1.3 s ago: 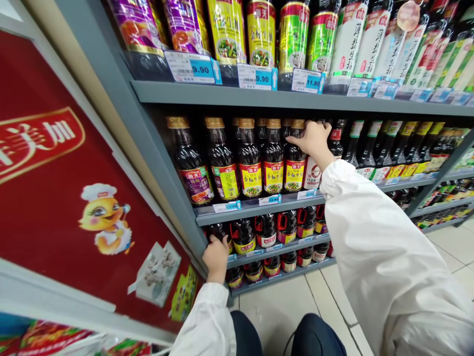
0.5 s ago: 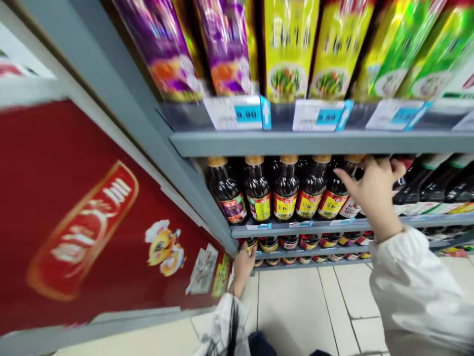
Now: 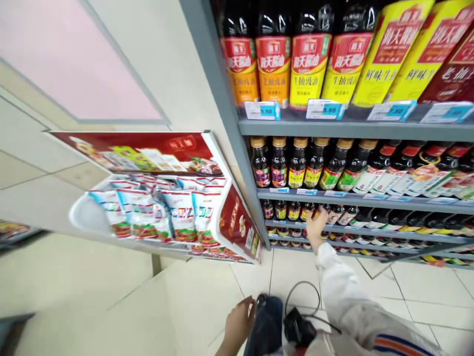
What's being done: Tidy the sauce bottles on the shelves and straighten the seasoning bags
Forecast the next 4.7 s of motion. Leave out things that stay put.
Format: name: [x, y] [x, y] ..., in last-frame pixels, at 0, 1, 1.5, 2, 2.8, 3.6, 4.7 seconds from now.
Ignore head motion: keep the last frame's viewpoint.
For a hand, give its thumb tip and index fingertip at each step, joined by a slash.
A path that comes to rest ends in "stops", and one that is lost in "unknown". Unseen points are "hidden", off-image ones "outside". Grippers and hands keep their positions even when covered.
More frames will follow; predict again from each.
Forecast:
left hand: [252, 301]/[255, 299] [201, 315]/[205, 311] [261, 223]/[261, 210] [271, 201]/[271, 202] [270, 201]/[270, 202] [283, 201]/[280, 201] [283, 200]/[278, 197]
right hand: [309, 208]/[319, 204] [275, 195]/[282, 193] [271, 196]/[276, 189] [280, 219]/[285, 208] [331, 309]/[332, 301] [339, 327]/[334, 318] [394, 289]/[388, 280]

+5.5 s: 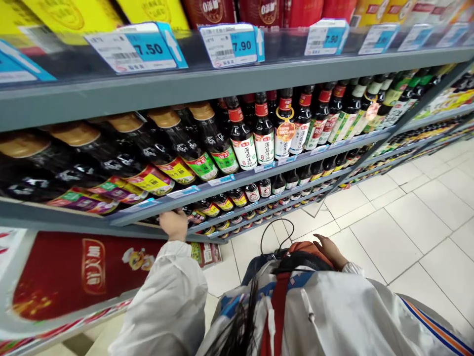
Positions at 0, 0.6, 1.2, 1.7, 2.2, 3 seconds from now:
left hand: [182, 206]/[173, 208] [217, 243]/[216, 235] [289, 192]/[283, 189] [295, 188]/[287, 189] [299, 186]/[292, 186] [296, 189]/[289, 189]
right hand: [315, 241]/[313, 234] [309, 240]/[306, 239] [346, 170]/[344, 165] [327, 162]/[329, 164] [330, 164]/[332, 161] [354, 154]/[355, 156]

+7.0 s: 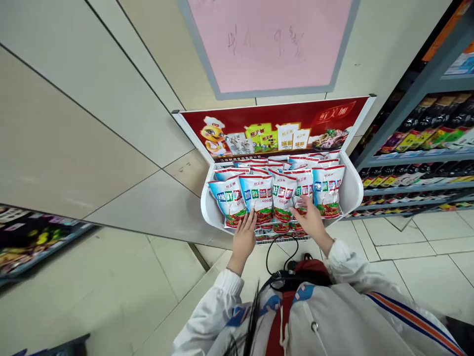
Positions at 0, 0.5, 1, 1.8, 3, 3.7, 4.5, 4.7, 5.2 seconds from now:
white and blue seasoning bag: [283, 196] [281, 197] [303, 189] [282, 195] [290, 178] stops
left hand: [251, 230]/[257, 214] [250, 231]/[256, 214] [258, 228]/[259, 213] [277, 201]/[267, 199] [301, 189]/[303, 181] [321, 176]/[317, 167] [317, 156]/[320, 153] [320, 154]/[320, 154] [306, 165]/[300, 169]
right hand: [291, 207]/[299, 196] [280, 201]/[288, 201] [301, 197]/[311, 200] [291, 192]/[288, 194] [334, 172]/[331, 176] [329, 180]/[332, 174] [335, 154]/[333, 152] [337, 153]/[337, 153] [336, 168]/[335, 171]

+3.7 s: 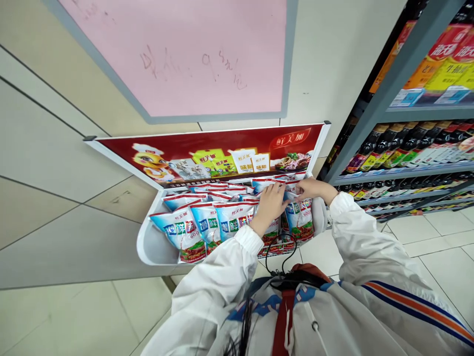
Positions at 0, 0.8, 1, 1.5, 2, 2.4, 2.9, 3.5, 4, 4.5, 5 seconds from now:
left hand: [287, 199]/[284, 189] [282, 178]/[286, 174] [285, 175]/[287, 174] [269, 188]/[265, 191] [260, 215]/[263, 217] [260, 218]/[263, 219] [258, 223]/[264, 224] [264, 222]/[266, 223] [260, 202]/[262, 203] [265, 201]/[270, 198] [263, 203]/[261, 198]
right hand: [297, 201]/[300, 196] [301, 175]/[300, 172] [304, 173]/[304, 172] [302, 190]/[302, 192] [274, 195]/[267, 190] [270, 201]/[262, 197] [278, 200]/[277, 196] [272, 200]/[273, 195] [272, 187]/[271, 187] [266, 183]/[267, 184] [282, 184]/[279, 178]

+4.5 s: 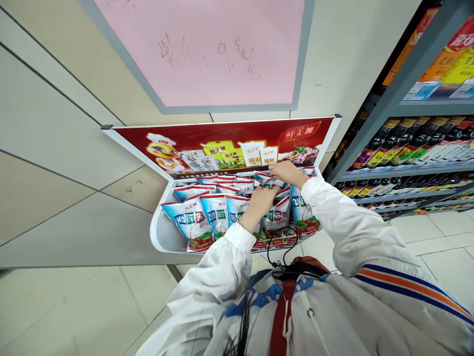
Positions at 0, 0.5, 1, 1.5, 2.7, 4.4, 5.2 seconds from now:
white and blue seasoning bag: [237, 211] [237, 211] [237, 211] [237, 211] [237, 211] [237, 211] [230, 223]
left hand: [272, 195]/[276, 192] [270, 196]/[268, 192] [267, 186]/[265, 187] [264, 176]/[266, 175] [270, 235]/[261, 225] [264, 285]/[262, 292] [241, 234]/[233, 228]
right hand: [273, 177]/[274, 179] [289, 179]/[285, 173] [288, 188]/[289, 187] [290, 177]/[288, 175] [287, 221]/[287, 224] [269, 290]/[269, 296] [240, 238]/[252, 219]

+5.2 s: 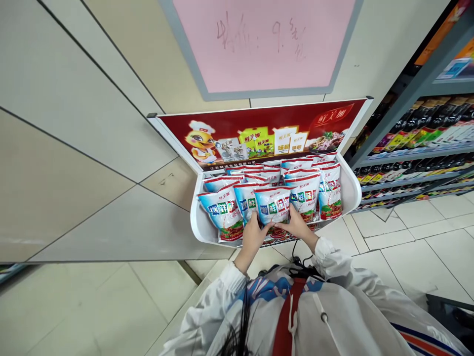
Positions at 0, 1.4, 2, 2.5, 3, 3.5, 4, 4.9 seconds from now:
white and blue seasoning bag: [273, 207] [323, 204] [312, 208] [309, 211] [232, 218] [246, 222] [250, 226] [176, 270]
white and blue seasoning bag: [247, 202] [268, 205] [278, 204] [277, 201] [279, 202] [278, 206] [277, 202] [281, 200]
left hand: [271, 222]/[262, 216] [262, 206]/[254, 203] [279, 207]/[274, 205] [294, 231]/[282, 208] [245, 230]/[233, 223] [250, 232]/[240, 226] [252, 235]/[244, 228] [194, 270]/[187, 263]
right hand: [274, 224]/[281, 207] [318, 212]/[323, 203] [309, 216]/[309, 205] [304, 219]/[304, 208] [289, 192]/[292, 187] [294, 183]/[293, 189] [287, 189]/[292, 192] [234, 234]/[241, 215]

